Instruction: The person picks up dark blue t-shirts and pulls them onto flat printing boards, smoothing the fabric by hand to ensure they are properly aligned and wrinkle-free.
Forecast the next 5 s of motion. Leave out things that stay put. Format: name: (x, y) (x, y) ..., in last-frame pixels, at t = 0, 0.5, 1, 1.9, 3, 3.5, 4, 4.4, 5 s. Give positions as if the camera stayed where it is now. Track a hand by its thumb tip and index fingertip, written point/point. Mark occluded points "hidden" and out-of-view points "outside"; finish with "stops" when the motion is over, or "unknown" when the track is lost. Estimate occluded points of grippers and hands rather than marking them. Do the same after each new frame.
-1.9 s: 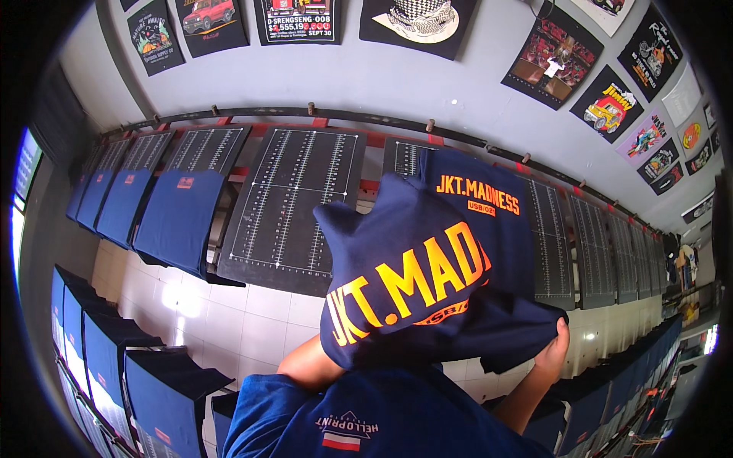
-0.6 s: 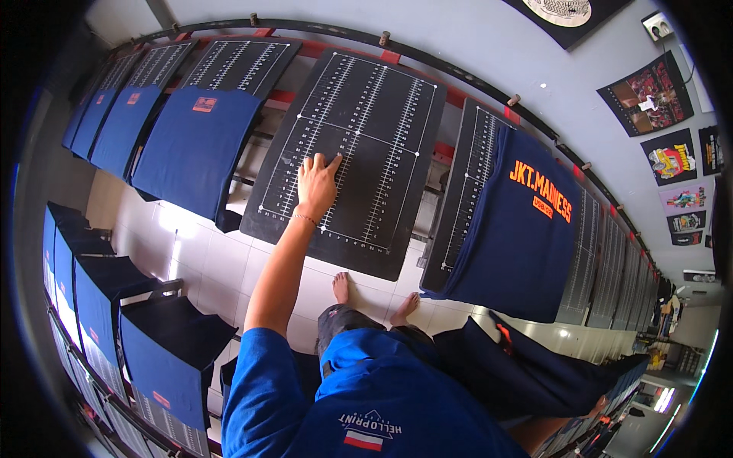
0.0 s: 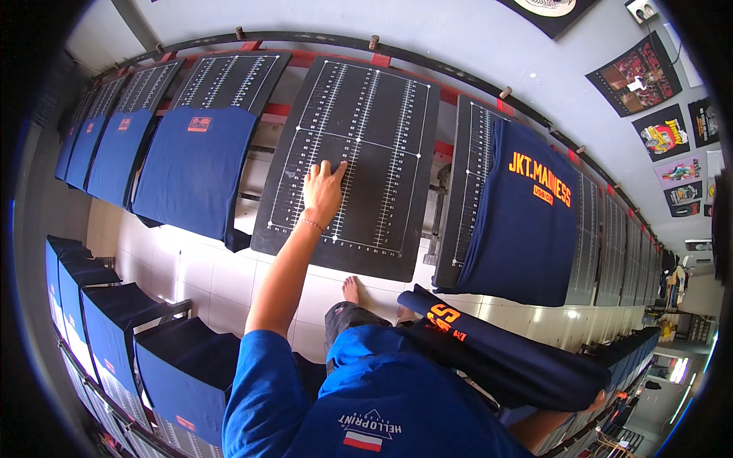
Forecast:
navy printed t-shirt: (504, 357) (519, 360) (560, 346) (597, 258) (542, 234) (536, 230) (541, 216) (555, 198) (549, 180)
left hand: (333, 182)/(343, 164) (382, 253)/(375, 249) (477, 296)/(481, 304) (596, 153)/(596, 155) (450, 276)/(445, 273) (435, 287)/(430, 290) (476, 237)/(466, 228) (504, 196)/(504, 176) (510, 204)/(495, 182)
right hand: (615, 387)/(626, 370) (611, 386)/(623, 370) (630, 382)/(643, 365) (660, 254)/(656, 244) (561, 289)/(557, 291) (555, 298)/(553, 301) (564, 264)/(567, 263) (569, 204)/(574, 193) (576, 172)/(575, 164)

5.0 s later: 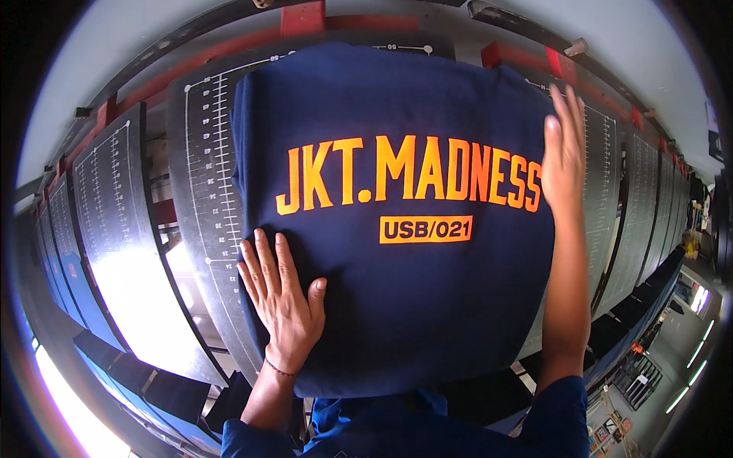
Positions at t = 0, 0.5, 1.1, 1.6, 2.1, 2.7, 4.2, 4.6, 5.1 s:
navy printed t-shirt: (401, 229) (408, 225) (429, 245) (410, 269) (401, 276) stops
navy printed t-shirt: (89, 303) (89, 303) (89, 303) (89, 303) (89, 303) (95, 309) hidden hidden (83, 337)
left hand: (323, 274)/(277, 237) (382, 233)/(340, 177) (435, 203)/(417, 149) (318, 361)/(287, 344) (222, 347)/(212, 351) (128, 353)/(134, 352) unknown
right hand: (555, 119)/(555, 90) (509, 320)/(518, 308) (506, 318)/(513, 306) (499, 328)/(514, 320) (319, 378)/(313, 366) (164, 377)/(148, 357) unknown

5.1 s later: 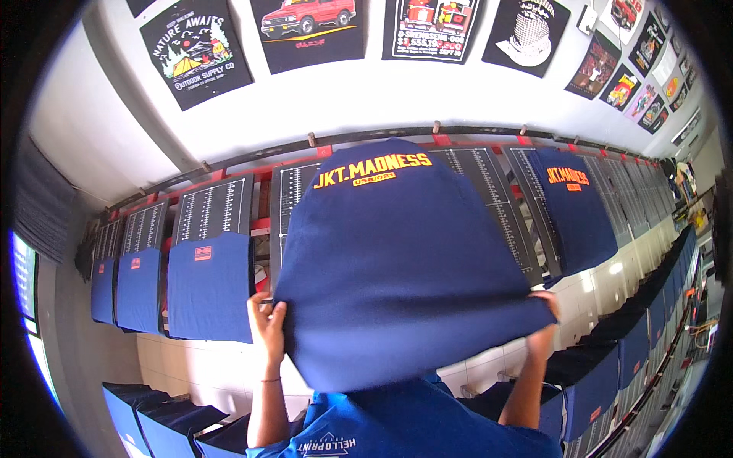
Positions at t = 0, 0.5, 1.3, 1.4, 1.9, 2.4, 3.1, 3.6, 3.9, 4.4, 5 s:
navy printed t-shirt: (395, 263) (391, 265) (384, 252) (384, 249) (379, 250) (372, 254) (372, 254) (372, 254) (372, 254) hidden hidden
navy printed t-shirt: (210, 286) (210, 286) (210, 286) (210, 286) (210, 286) (209, 292) (128, 326) (125, 380) (146, 354) (383, 208) (392, 267)
left hand: (283, 303)/(274, 297) (314, 358)/(308, 361) (279, 276)/(271, 271) (268, 289)/(262, 285) (280, 353)/(262, 356) (258, 350)/(262, 353) (89, 347)/(89, 341) (101, 405)/(99, 393) unknown
right hand: (532, 305)/(532, 297) (491, 350)/(490, 348) (463, 219)/(469, 212) (445, 197)/(455, 192) (438, 169)/(446, 161) (282, 367)/(280, 332) (177, 345)/(176, 337) (194, 380)/(185, 367) (242, 379)/(262, 321) (543, 68)/(552, 61) (557, 294)/(561, 288)

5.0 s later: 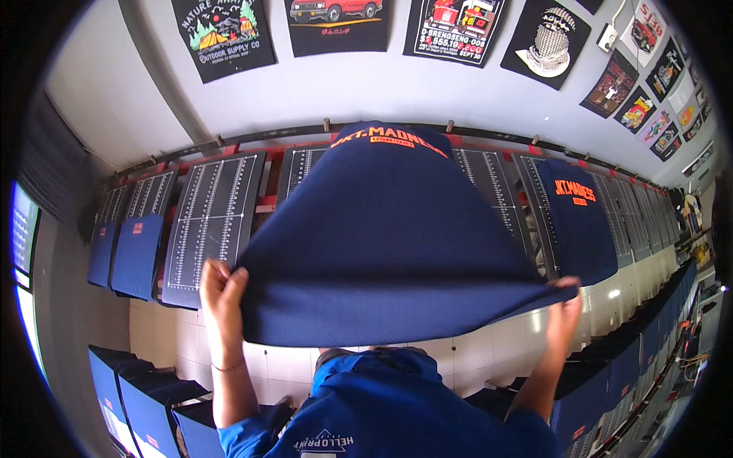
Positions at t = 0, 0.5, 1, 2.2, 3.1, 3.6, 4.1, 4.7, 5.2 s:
navy printed t-shirt: (389, 240) (386, 246) (383, 254) (335, 234) stops
navy printed t-shirt: (136, 255) (136, 255) (136, 255) (136, 255) (103, 262) (64, 271) (88, 284) (256, 166) (402, 102)
left hand: (242, 271)/(228, 282) (310, 337)/(308, 344) (307, 349)/(303, 352) (179, 309)/(169, 317) (65, 255)/(69, 255) (32, 255)/(37, 252) (43, 297)/(45, 284) (86, 116)/(104, 103) (234, 43)/(242, 46)
right hand: (553, 294)/(557, 288) (480, 338)/(481, 330) (476, 349)/(473, 342) (227, 330)/(230, 326) (120, 296)/(120, 289) (86, 291)/(86, 259) (86, 253)/(81, 245) (474, 76)/(457, 45) (576, 73)/(576, 55)

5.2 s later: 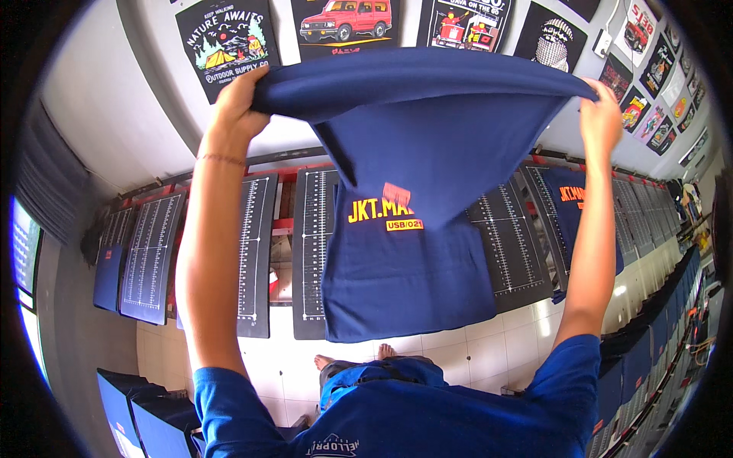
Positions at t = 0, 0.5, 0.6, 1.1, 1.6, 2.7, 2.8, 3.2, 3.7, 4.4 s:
navy printed t-shirt: (424, 126) (408, 264) (406, 261) (403, 257) (403, 258) (402, 259) (398, 259) (259, 250) (204, 167) (278, 263)
left hand: (261, 63)/(268, 67) (307, 297)/(295, 280) (323, 310)/(311, 296) (331, 330)/(325, 334) (332, 336)/(322, 334) (332, 306)/(338, 308) (302, 293)/(309, 297) (108, 219)/(117, 203) (94, 175)/(102, 170) (211, 322)/(212, 329)
right hand: (587, 96)/(587, 79) (530, 299)/(529, 284) (517, 314)/(514, 298) (502, 314)/(499, 310) (496, 323)/(502, 321) (508, 305)/(511, 298) (535, 291)/(535, 274) (604, 194)/(587, 175) (380, 75)/(370, 83) (368, 342)/(368, 336)

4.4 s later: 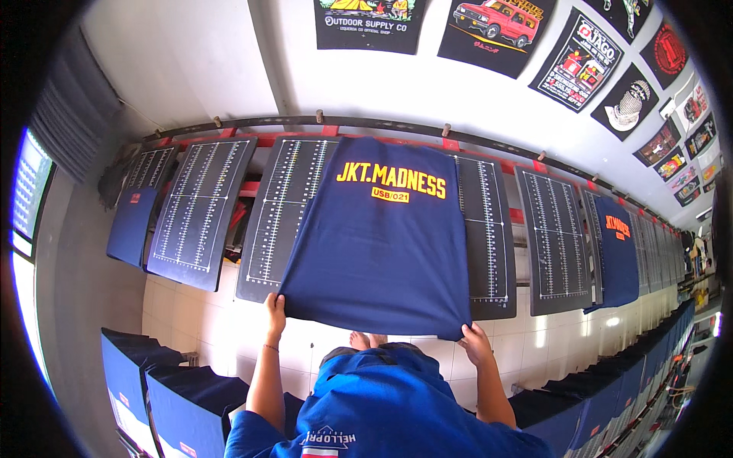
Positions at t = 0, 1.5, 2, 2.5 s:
navy printed t-shirt: (384, 238) (368, 230) stops
left hand: (282, 294)/(281, 302) (232, 271)/(231, 266) (165, 281)/(155, 287) (128, 270)/(131, 269)
right hand: (464, 327)/(460, 320) (341, 282)/(348, 281) (223, 260)/(229, 260) (141, 279)/(143, 260)

